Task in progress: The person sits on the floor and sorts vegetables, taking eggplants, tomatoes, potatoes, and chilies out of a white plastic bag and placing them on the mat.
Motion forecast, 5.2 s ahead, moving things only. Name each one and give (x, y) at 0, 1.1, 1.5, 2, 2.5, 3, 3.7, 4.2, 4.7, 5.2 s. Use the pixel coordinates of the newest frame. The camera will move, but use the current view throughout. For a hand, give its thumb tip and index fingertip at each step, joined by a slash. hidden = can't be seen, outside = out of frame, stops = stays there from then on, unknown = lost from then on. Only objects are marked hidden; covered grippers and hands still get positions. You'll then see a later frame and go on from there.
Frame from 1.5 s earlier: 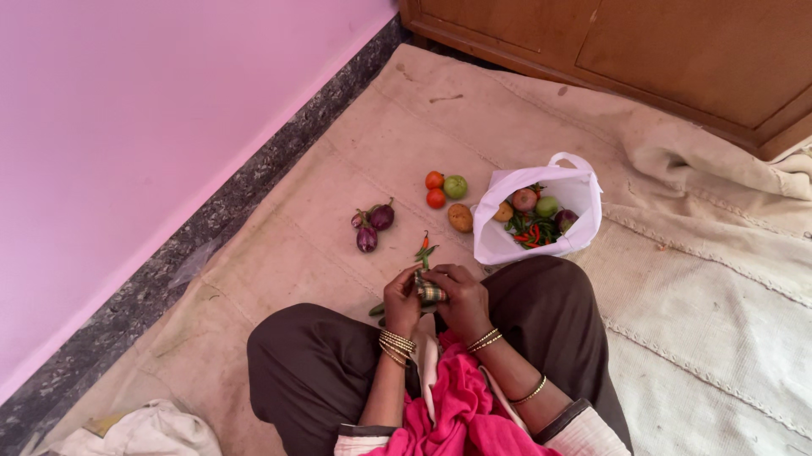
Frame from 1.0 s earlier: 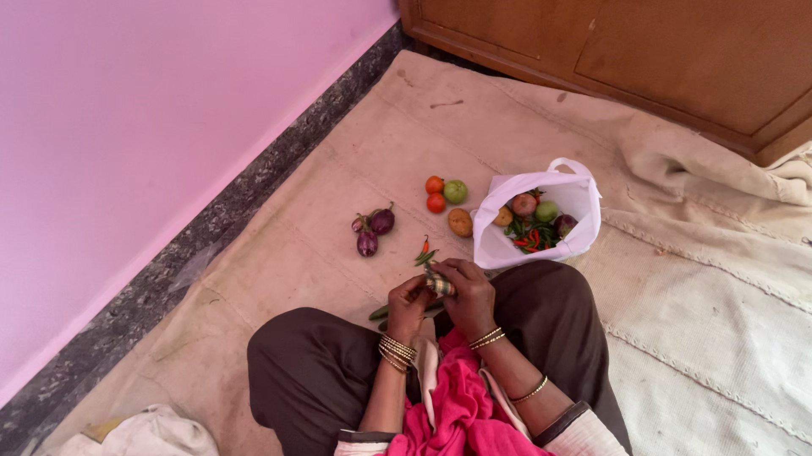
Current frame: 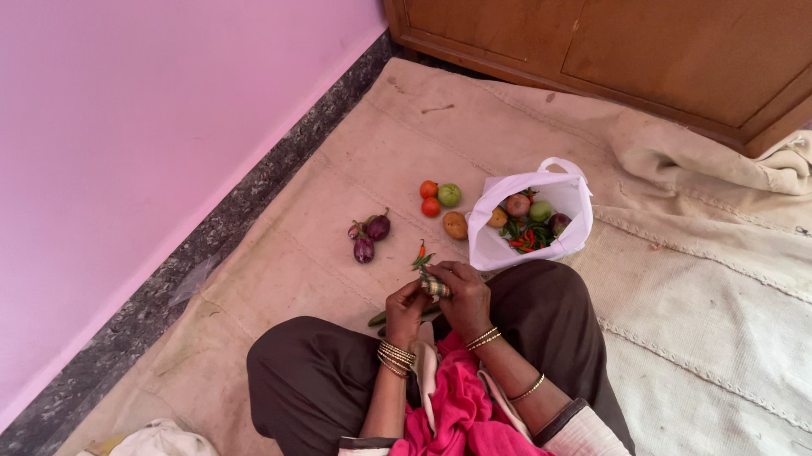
checkered cloth: (435, 288) (429, 298) (428, 299) (428, 300) (437, 283) (431, 283) (446, 252) (504, 216) (522, 210) (516, 211)
green chili: (424, 272) (426, 274) (416, 273) (419, 277) (422, 274) (415, 269) (441, 248) (433, 251) stops
left hand: (428, 290)/(429, 276) (422, 288)/(424, 277) (412, 286)/(414, 276) (418, 288)/(419, 275) (427, 291)/(431, 279) (422, 279)/(429, 270) (430, 249)/(434, 239) (485, 220)/(487, 204) (524, 233)/(521, 220) (510, 231)/(509, 223)
right hand: (442, 288)/(430, 265) (437, 300)/(423, 280) (433, 302)/(418, 282) (434, 301)/(422, 281) (442, 291)/(430, 268) (442, 287)/(427, 265) (457, 261)/(453, 245) (506, 223)/(509, 208) (522, 218)/(527, 209) (519, 221)/(519, 214)

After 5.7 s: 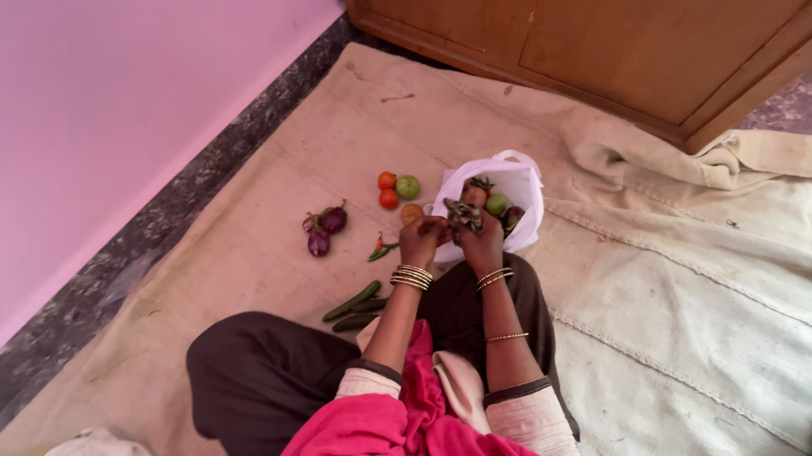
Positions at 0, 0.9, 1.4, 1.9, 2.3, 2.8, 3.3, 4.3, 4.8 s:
checkered cloth: (464, 214) (385, 267) (386, 273) (380, 288) (378, 297) (388, 286) (386, 287) stops
green chili: (445, 225) (365, 256) (369, 257) (375, 257) (378, 260) (381, 263) (382, 255) stops
left hand: (442, 223)/(443, 223) (363, 263)/(363, 251) (371, 263)/(373, 245) (378, 272)/(377, 250) (374, 276)/(375, 255) (384, 277)/(387, 260) (382, 276)/(380, 254) (390, 280)/(391, 263) (383, 276)/(386, 261)
right hand: (460, 218)/(461, 213) (385, 278)/(372, 257) (397, 282)/(374, 254) (397, 290)/(375, 264) (388, 300)/(369, 277) (400, 293)/(381, 265) (397, 291)/(382, 265) (404, 288)/(384, 265) (396, 297)/(379, 270)

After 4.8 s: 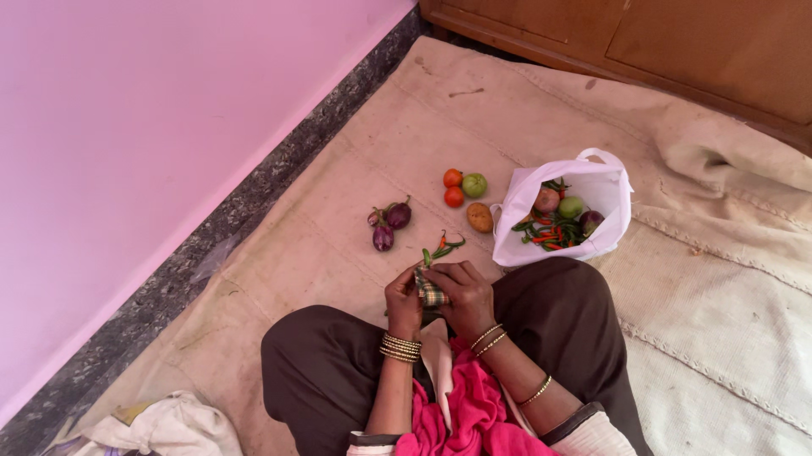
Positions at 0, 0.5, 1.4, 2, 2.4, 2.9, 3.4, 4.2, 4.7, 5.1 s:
checkered cloth: (430, 290) (432, 289) (435, 289) (434, 286) (437, 284) (438, 282) (438, 284) (444, 280) (449, 285) (445, 279)

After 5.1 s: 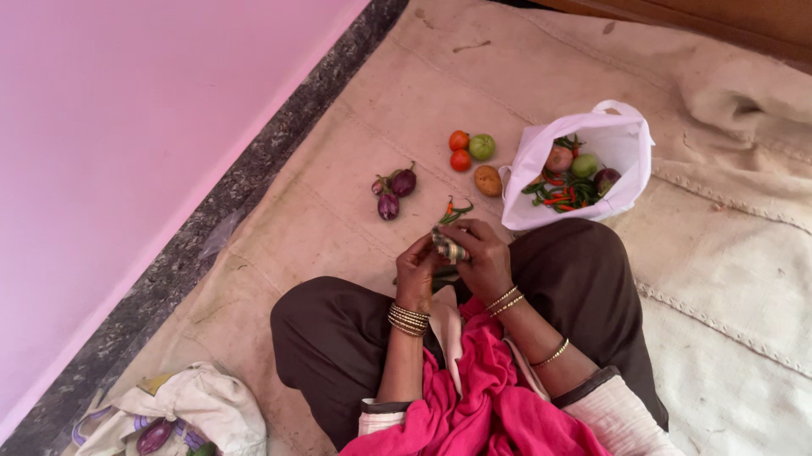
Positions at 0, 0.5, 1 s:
checkered cloth: (449, 247) (439, 254) (470, 242)
right hand: (459, 254)/(441, 229) (457, 257)/(440, 230) (468, 250)/(458, 225)

